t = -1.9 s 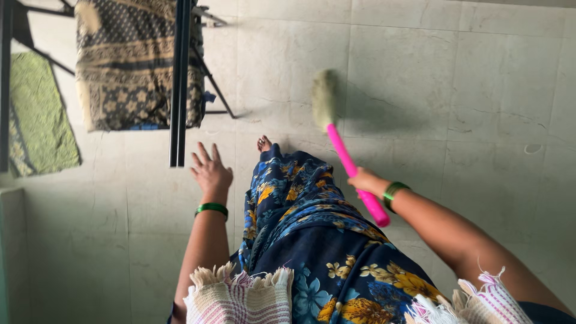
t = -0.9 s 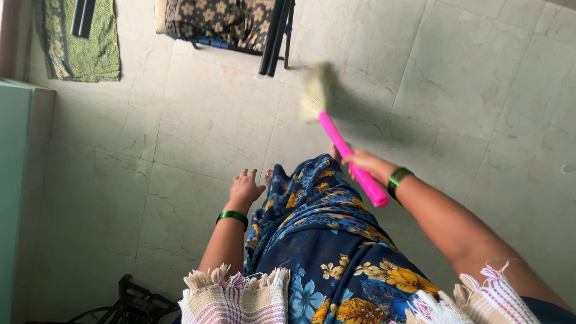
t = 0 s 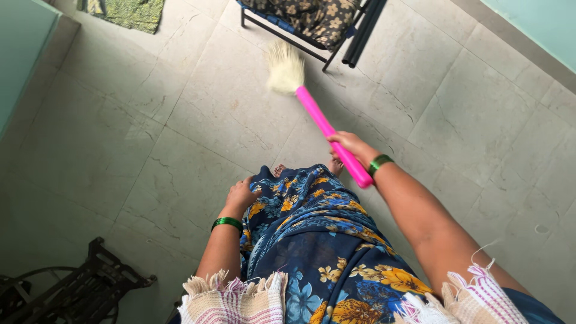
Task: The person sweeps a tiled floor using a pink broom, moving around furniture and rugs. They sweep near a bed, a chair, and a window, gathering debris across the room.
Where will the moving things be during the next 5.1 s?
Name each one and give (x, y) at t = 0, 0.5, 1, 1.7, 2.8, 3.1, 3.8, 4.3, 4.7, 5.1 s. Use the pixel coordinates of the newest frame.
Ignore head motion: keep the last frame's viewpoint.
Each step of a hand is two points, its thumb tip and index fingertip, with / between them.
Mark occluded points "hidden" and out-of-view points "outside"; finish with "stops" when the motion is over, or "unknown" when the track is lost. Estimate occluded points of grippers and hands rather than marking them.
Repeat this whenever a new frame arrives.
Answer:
pink-handled grass broom: (315, 112) (301, 117) (320, 89) (251, 70) (128, 54) (127, 56) outside outside outside outside
left hand: (260, 194)/(251, 177) (253, 190)/(241, 178) (251, 158)/(238, 145) (223, 143)/(210, 131) (107, 128)/(100, 119) (91, 108)/(85, 99) (40, 18)/(33, 8) outside outside outside
right hand: (330, 139)/(330, 144) (300, 127)/(302, 133) (332, 115)/(335, 117) (297, 103)/(289, 82) (171, 85)/(171, 64) (166, 59)/(168, 59) outside outside outside outside

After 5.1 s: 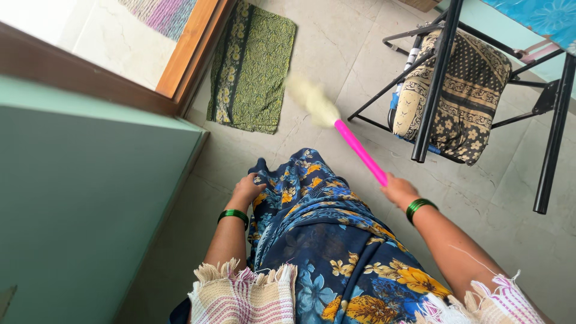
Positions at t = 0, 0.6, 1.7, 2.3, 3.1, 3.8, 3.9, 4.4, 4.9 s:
pink-handled grass broom: (355, 144) (385, 109) (363, 5) outside outside outside outside outside outside
left hand: (266, 186)/(255, 174) (275, 114)/(264, 104) outside outside outside outside outside outside outside
right hand: (382, 187)/(388, 178) (383, 142)/(383, 149) (355, 17)/(351, 28) outside (388, 5)/(387, 15) outside outside outside outside

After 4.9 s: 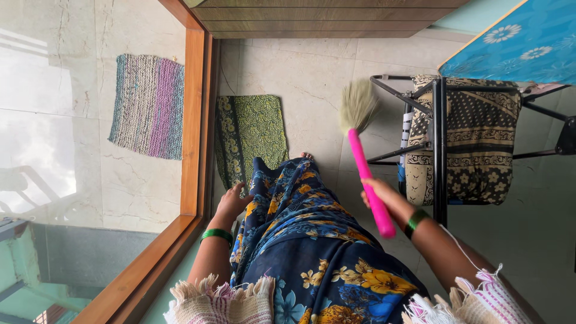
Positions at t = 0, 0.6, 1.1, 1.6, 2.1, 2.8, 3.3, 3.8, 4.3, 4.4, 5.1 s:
pink-handled grass broom: (360, 157) (332, 127) (307, 141) (304, 152) (296, 112) (323, 105) (352, 104) (391, 148) (361, 122) (366, 136) (329, 180)
left hand: (253, 198)/(243, 183) (246, 215)/(236, 200) (242, 216)/(231, 202) (248, 214)/(236, 200) (259, 212)/(246, 197) (262, 208)/(250, 193) (262, 202)/(251, 187) (270, 192)/(259, 176) (270, 204)/(260, 186) (269, 205)/(258, 187) (241, 227)/(237, 207)
right hand: (362, 181)/(364, 186) (343, 148)/(344, 157) (317, 152)/(315, 157) (332, 180)/(330, 164) (306, 139)/(309, 131) (329, 130)/(332, 122) (385, 138)/(385, 128) (391, 177)/(392, 180) (368, 141)/(367, 147) (376, 166)/(376, 168) (334, 211)/(333, 212)

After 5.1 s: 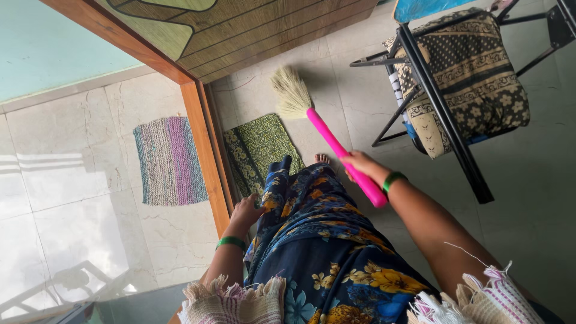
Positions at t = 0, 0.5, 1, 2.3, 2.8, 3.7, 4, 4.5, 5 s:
pink-handled grass broom: (326, 134) (363, 202) (435, 253) (562, 269) outside outside outside outside outside
left hand: (265, 209)/(256, 194) (268, 214)/(259, 197) (345, 228)/(340, 208) (520, 204)/(519, 175) (561, 191)/(554, 164) outside outside outside outside
right hand: (341, 159)/(342, 163) (361, 224)/(362, 230) outside/(458, 310) outside outside outside outside outside outside

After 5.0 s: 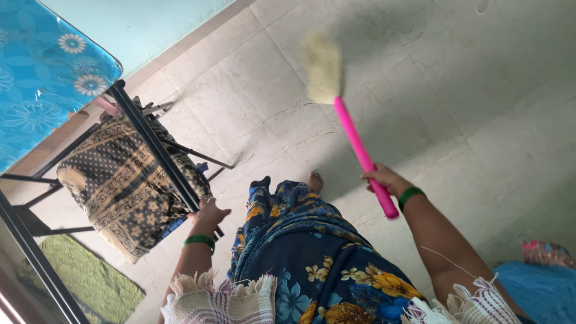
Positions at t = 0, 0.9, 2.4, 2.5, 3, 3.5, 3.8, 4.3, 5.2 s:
pink-handled grass broom: (349, 128) (299, 85) outside outside (189, 23) (253, 29) (212, 56) (273, 44) outside
left hand: (231, 210)/(213, 199) (213, 161)/(196, 148) (207, 53)/(192, 47) (205, 57)/(191, 53) (206, 73)/(192, 72) (205, 91)/(193, 86) (204, 107)/(192, 103) (220, 105)/(212, 106) (432, 22)/(403, 36)
right hand: (361, 175)/(364, 173) (351, 120)/(352, 115) outside outside (217, 42)/(223, 43) (267, 52)/(273, 54) (240, 79)/(239, 74) (311, 80)/(315, 73) (394, 22)/(391, 28)

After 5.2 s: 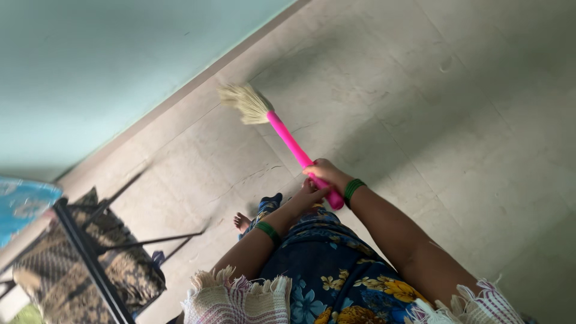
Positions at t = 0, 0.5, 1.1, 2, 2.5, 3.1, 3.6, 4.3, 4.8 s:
pink-handled grass broom: (289, 140) (418, 140) (419, 76) (445, 107) (441, 58) (458, 116) (464, 49) (459, 94) (452, 43)
left hand: (330, 190)/(316, 181) (399, 176)/(387, 169) (430, 119)/(397, 103) (430, 135)/(420, 126) (447, 117)/(417, 94) (434, 139)/(426, 128) (474, 108)/(451, 91) (436, 114)/(426, 105) (460, 103)/(442, 95)
right hand: (305, 170)/(306, 172) (390, 162)/(391, 162) (397, 104)/(399, 107) (422, 113)/(416, 119) (432, 88)/(429, 84) (431, 118)/(426, 121) (451, 85)/(450, 80) (422, 97)/(419, 97) (440, 75)/(435, 74)

